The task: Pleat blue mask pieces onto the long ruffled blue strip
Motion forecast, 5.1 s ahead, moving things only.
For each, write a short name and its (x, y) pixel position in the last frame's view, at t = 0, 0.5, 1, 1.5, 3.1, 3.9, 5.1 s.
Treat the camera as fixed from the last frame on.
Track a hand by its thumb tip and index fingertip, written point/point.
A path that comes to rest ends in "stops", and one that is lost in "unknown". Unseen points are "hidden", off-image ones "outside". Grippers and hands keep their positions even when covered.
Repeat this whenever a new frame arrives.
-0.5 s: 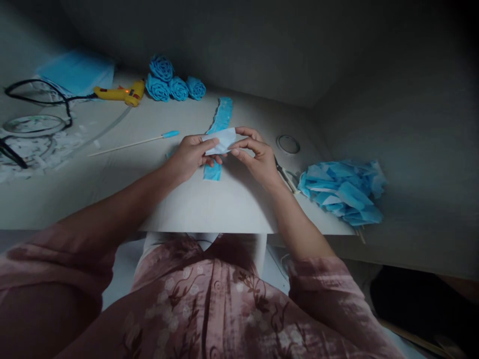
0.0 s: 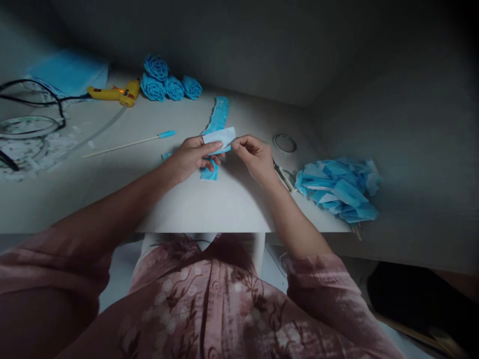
small blue and white mask piece: (220, 140) (219, 140) (225, 143) (239, 131) (240, 132) (237, 131) (211, 136)
left hand: (228, 144)/(224, 146) (224, 151)/(218, 148) (219, 153)/(218, 138) (203, 139)/(203, 136) (55, 100)/(76, 96) (111, 115)/(74, 43) (208, 135)/(205, 143)
right hand: (229, 141)/(231, 150) (229, 141)/(230, 137) (222, 155)/(223, 133) (232, 143)/(234, 127) (235, 140)/(238, 132) (230, 139)/(235, 125) (227, 136)/(224, 118)

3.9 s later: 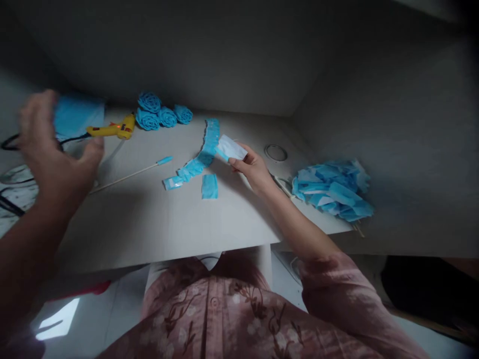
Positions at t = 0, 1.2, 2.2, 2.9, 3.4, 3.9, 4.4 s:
small blue and white mask piece: (231, 151) (208, 159) (207, 159) (205, 158) (216, 176) (217, 175) (219, 186)
left hand: (114, 154)/(79, 99) (204, 158)/(202, 166) (205, 161)/(201, 169) (206, 159)/(199, 169) (215, 170)/(206, 183) (216, 174)/(209, 186) (221, 185)/(205, 194)
right hand: (225, 159)/(227, 145) (222, 157)/(217, 140) (214, 171)/(204, 162) (209, 173)/(207, 177) (213, 168)/(211, 142) (216, 162)/(213, 144) (211, 170)/(207, 148)

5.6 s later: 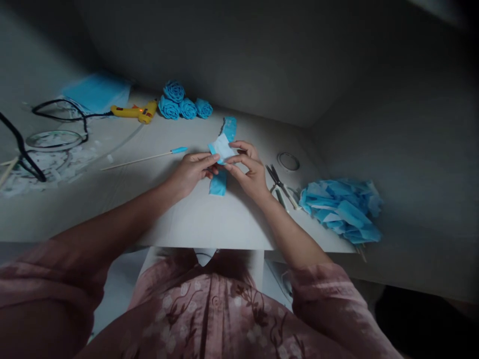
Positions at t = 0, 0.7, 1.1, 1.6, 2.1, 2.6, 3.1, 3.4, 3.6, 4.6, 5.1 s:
small blue and white mask piece: (222, 150) (222, 152) (225, 151) (223, 151) (218, 149) (221, 150) (221, 151) (224, 153) (225, 152) (227, 169) (224, 171)
left hand: (226, 157)/(219, 164) (226, 159)/(221, 168) (227, 162)/(222, 169) (223, 158)/(218, 167) (221, 155)/(213, 165) (224, 159)/(214, 169) (224, 160)/(216, 171) (223, 158)/(216, 172) (226, 163)/(218, 171) (224, 168)/(219, 176) (226, 164)/(218, 175)
right hand: (225, 165)/(223, 165) (227, 160)/(230, 156) (227, 160)/(231, 143) (227, 161)/(230, 142) (224, 169)/(222, 153) (225, 163)/(224, 165) (226, 159)/(228, 160) (227, 159)/(225, 144) (227, 160)/(225, 145) (229, 159)/(229, 160) (230, 165)/(226, 166)

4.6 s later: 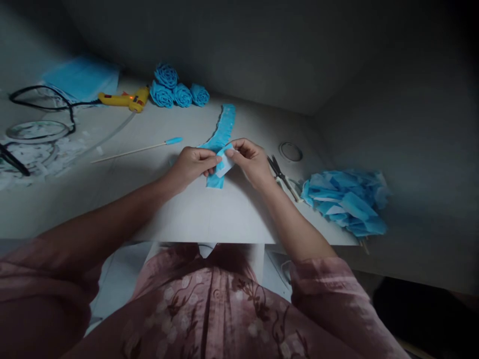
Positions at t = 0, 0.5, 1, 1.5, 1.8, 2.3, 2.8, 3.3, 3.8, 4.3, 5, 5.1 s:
small blue and white mask piece: (225, 161) (222, 162) (219, 162) (221, 158) (221, 159) (223, 157) (225, 159) (225, 158) (217, 146) (217, 145) (221, 147) (221, 149)
left hand: (221, 159)/(216, 168) (223, 155)/(215, 166) (220, 155)/(212, 162) (222, 152)/(214, 162) (222, 153)/(212, 162) (221, 152)/(215, 162) (220, 152)/(217, 157) (225, 158)/(217, 165) (219, 149)/(210, 157) (223, 151)/(211, 160) (223, 156)/(214, 164) (223, 157)/(214, 164)
right hand: (225, 149)/(226, 151) (227, 156)/(223, 157) (225, 152)/(218, 152) (217, 154)/(226, 160) (217, 156)/(226, 161) (218, 155)/(226, 160) (218, 159)/(227, 161) (219, 159)/(236, 162) (224, 159)/(216, 146) (220, 158)/(218, 159) (219, 156)/(223, 137) (218, 157)/(221, 135)

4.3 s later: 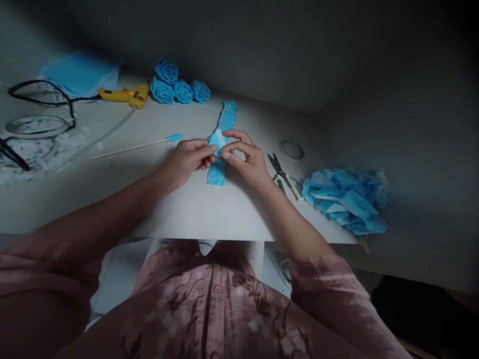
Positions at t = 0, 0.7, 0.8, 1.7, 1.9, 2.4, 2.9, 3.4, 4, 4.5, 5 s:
small blue and white mask piece: (218, 142) (222, 144) (222, 145) (220, 155) (220, 154) (220, 152) stops
left hand: (223, 148)/(211, 156) (224, 153)/(215, 160) (224, 154)/(215, 160) (225, 158)/(216, 163) (225, 157)/(217, 162) (224, 153)/(213, 158) (220, 150)/(212, 156) (219, 152)/(212, 160) (219, 152)/(212, 159) (215, 139)/(215, 150) (224, 158)/(214, 157)
right hand: (220, 155)/(219, 155) (219, 153)/(224, 134) (219, 153)/(222, 132) (226, 151)/(218, 151) (227, 152)/(215, 151) (229, 148)/(218, 137) (221, 153)/(217, 138) (223, 151)/(217, 141) (223, 149)/(217, 140) (225, 147)/(219, 135) (224, 147)/(219, 135)

